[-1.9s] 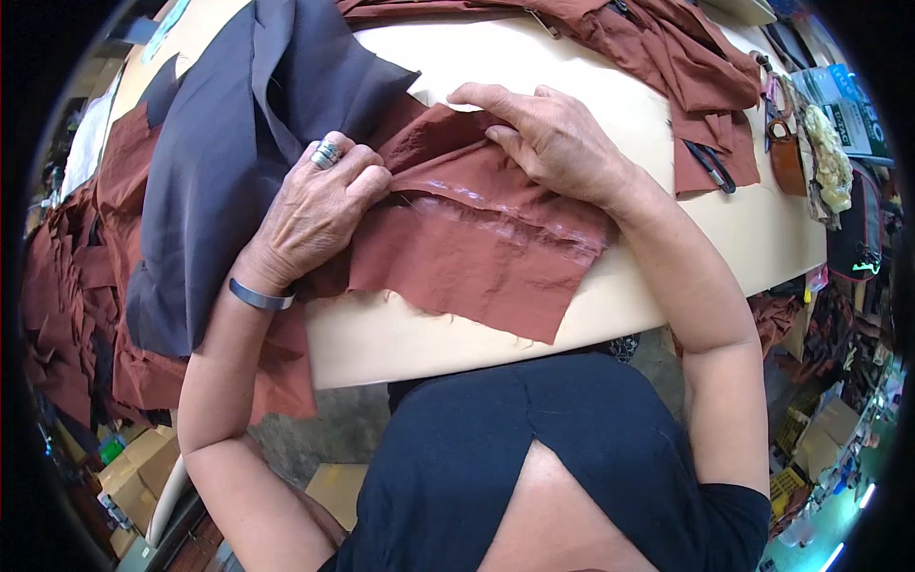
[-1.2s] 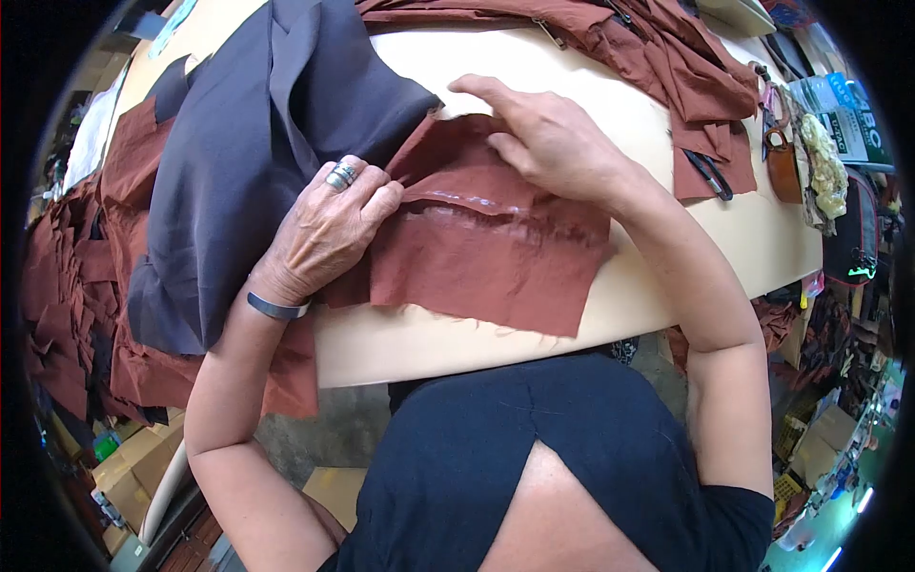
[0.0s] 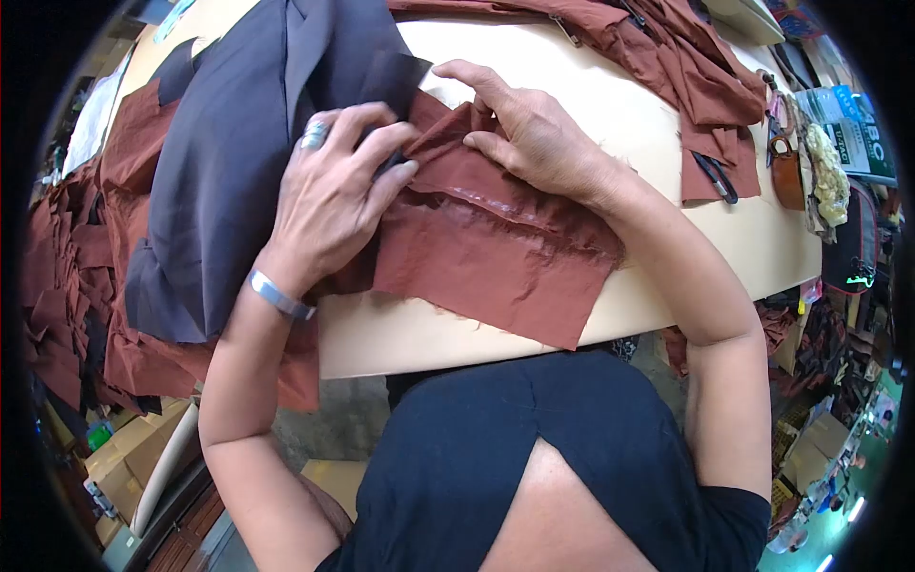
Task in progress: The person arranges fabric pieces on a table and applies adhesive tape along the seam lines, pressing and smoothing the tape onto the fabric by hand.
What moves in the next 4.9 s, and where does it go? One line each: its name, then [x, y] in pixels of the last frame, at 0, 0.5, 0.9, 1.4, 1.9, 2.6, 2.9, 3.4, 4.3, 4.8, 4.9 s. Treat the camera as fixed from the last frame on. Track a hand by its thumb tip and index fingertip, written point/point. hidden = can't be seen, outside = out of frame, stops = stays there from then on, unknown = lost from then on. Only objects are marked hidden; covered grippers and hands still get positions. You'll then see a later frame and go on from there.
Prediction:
left hand: [412, 166]/[406, 134] [416, 166]/[429, 129] [508, 252]/[526, 217] [525, 250]/[561, 229] [526, 264]/[562, 251] [525, 284]/[554, 269] [529, 290]/[555, 278] [528, 296]/[567, 277] [520, 280]/[536, 271] [500, 266]/[521, 244] [501, 266]/[519, 243]
right hand: [470, 138]/[443, 73] [515, 146]/[487, 75] [554, 157]/[529, 92] [574, 170]/[543, 112] [575, 158]/[551, 108] [573, 159]/[550, 114] [573, 161]/[547, 115] [575, 162]/[549, 118] [571, 153]/[546, 93] [562, 149]/[536, 78] [555, 144]/[522, 79]

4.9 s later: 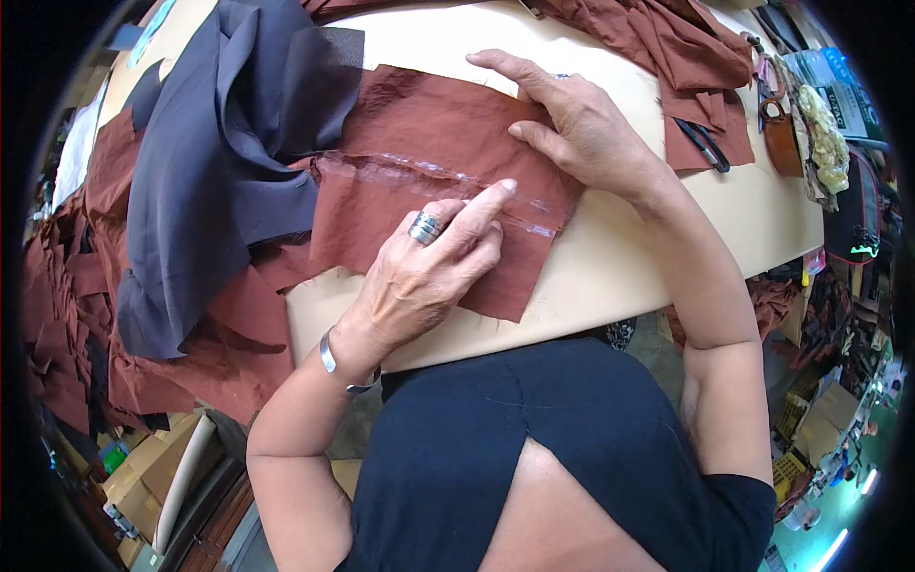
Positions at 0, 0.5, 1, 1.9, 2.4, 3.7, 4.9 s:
black thread snips: [703, 146] [703, 146] [703, 146] [703, 146] [695, 145] [583, 116] [662, 131]
left hand: [472, 257]/[487, 231] [472, 269]/[501, 247] [454, 250]/[471, 218] [447, 249]/[479, 219] [432, 245]/[465, 224] [443, 255]/[465, 222] [460, 249]/[472, 219]
right hand: [519, 122]/[473, 57] [518, 119]/[480, 58] [521, 126]/[479, 57] [515, 115]/[473, 58] [711, 156]/[706, 97] [599, 138]/[582, 78] [496, 120]/[454, 63]

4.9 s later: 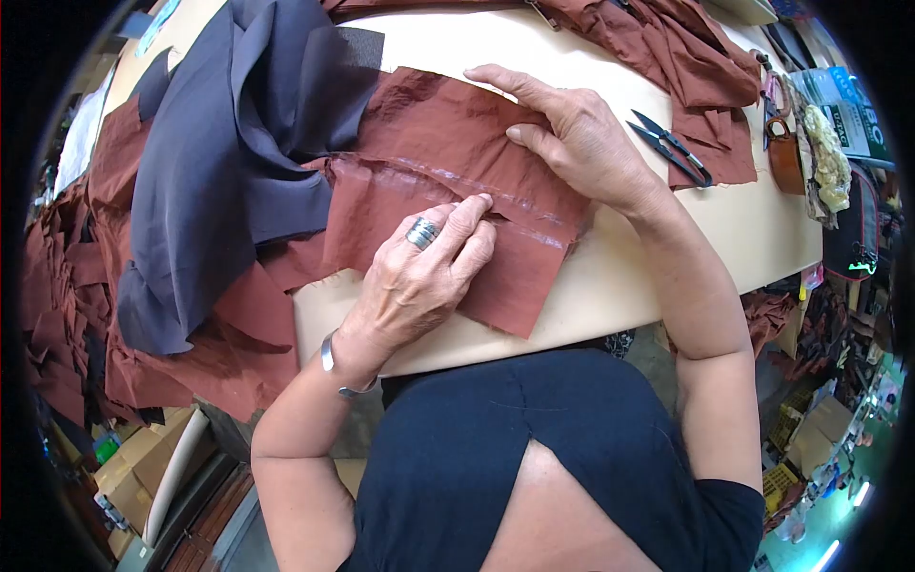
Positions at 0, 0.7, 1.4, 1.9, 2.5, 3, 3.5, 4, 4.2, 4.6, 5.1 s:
left hand: [471, 257]/[484, 228] [474, 266]/[497, 248] [456, 253]/[471, 226] [463, 262]/[484, 251] [454, 262]/[482, 238] [426, 247]/[439, 218] [435, 255]/[470, 223] [423, 242]/[441, 213] [427, 249]/[453, 229] [428, 247]/[450, 226] [399, 233]/[414, 202]
right hand: [511, 130]/[474, 72] [511, 130]/[474, 77] [507, 124]/[459, 70] [504, 121]/[460, 70] [506, 124]/[461, 70] [479, 110]/[434, 55] [481, 108]/[435, 58] [472, 105]/[425, 52] [475, 124]/[433, 41] [550, 208]/[489, 99] [453, 106]/[408, 36]

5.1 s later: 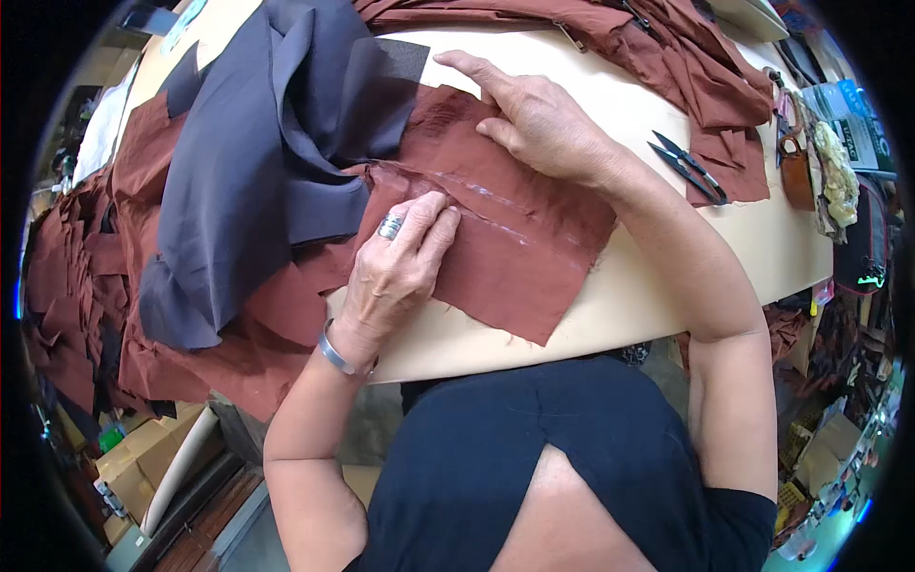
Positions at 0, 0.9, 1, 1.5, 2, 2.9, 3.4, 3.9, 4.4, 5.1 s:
rust-brown garment piece with dark gray lining: [372, 177] [372, 176] [371, 176] [372, 179] [364, 180] [360, 180] [359, 179] [336, 183] [338, 180] [343, 174]
left hand: [433, 242]/[449, 213] [438, 248]/[456, 224] [434, 240]/[446, 215] [446, 259]/[462, 241] [414, 245]/[431, 205] [398, 237]/[423, 205] [420, 253]/[440, 231] [375, 220]/[386, 209] [365, 196]/[340, 180] [346, 190]/[330, 182]
right hand: [487, 123]/[447, 53] [483, 114]/[445, 60] [483, 115]/[446, 61] [490, 187]/[440, 78] [453, 121]/[407, 60] [454, 118]/[414, 64] [452, 112]/[406, 70] [452, 199]/[396, 172] [448, 207]/[395, 185] [450, 220]/[395, 205]

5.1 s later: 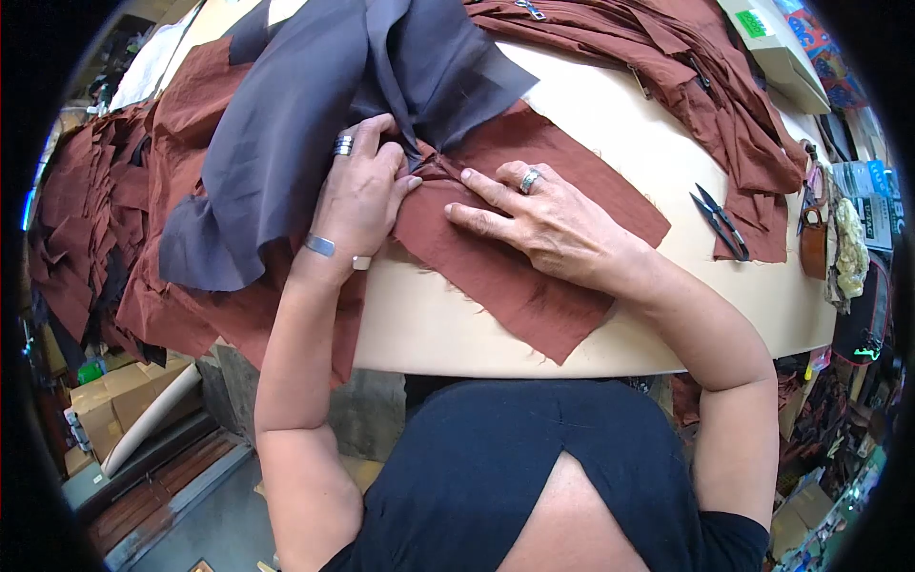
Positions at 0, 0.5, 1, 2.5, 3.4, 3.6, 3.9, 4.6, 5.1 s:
rust-brown garment piece with dark gray lining: [412, 160] [408, 158] [412, 153] [429, 178] [426, 190] [421, 246] [432, 258] [417, 170] [467, 163]
left hand: [409, 177]/[396, 165] [411, 176]/[431, 121] [410, 178]/[427, 117] [466, 221]/[471, 236] [519, 270]/[524, 245] [558, 360]/[565, 326] [594, 391]/[609, 358] [162, 138]/[188, 88] [535, 222]/[547, 170]
right hand: [504, 227]/[458, 202] [501, 220]/[464, 199] [486, 213]/[459, 192] [636, 73]/[620, 40] [632, 89]/[610, 40] [603, 39]/outside [325, 152]/[270, 117] [685, 254]/[730, 178] [721, 181]/[727, 145]

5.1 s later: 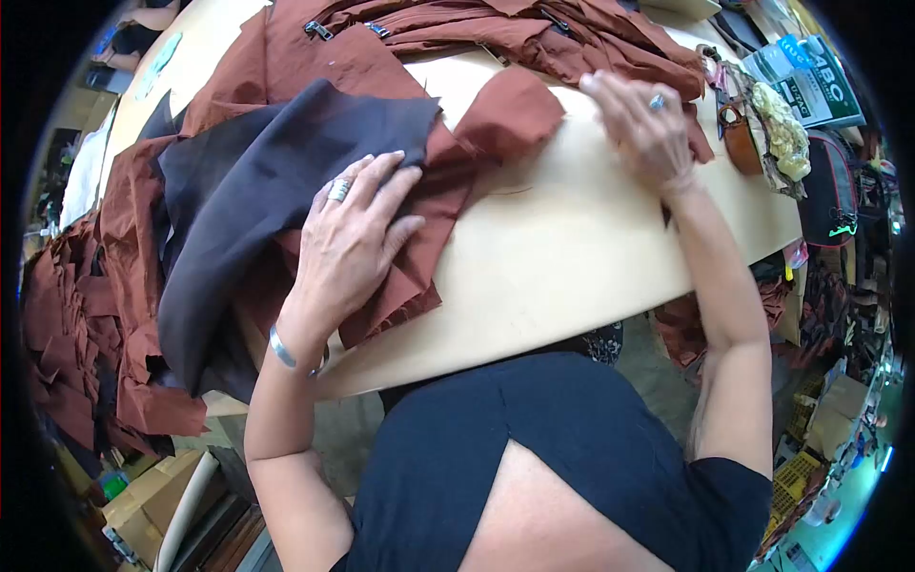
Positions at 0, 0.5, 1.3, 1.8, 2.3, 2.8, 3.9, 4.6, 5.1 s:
rust-brown garment piece with dark gray lining: [336, 193] [332, 201] [363, 206] [358, 222] [352, 211] [358, 213] stops
left hand: [414, 222]/[410, 171] [395, 232]/[362, 146] [298, 254]/[313, 222] [372, 177]/[359, 141] [401, 262]/[388, 241] [381, 209]/[392, 185] [386, 208]/[386, 187] stops
right hand: [603, 113]/[587, 75] [585, 135]/[529, 50] [581, 184]/[526, 125] [510, 185]/[474, 126] [491, 166]/[454, 108] [497, 174]/[461, 117] [487, 164]/[452, 110] [466, 149]/[429, 90] [451, 143]/[417, 83]

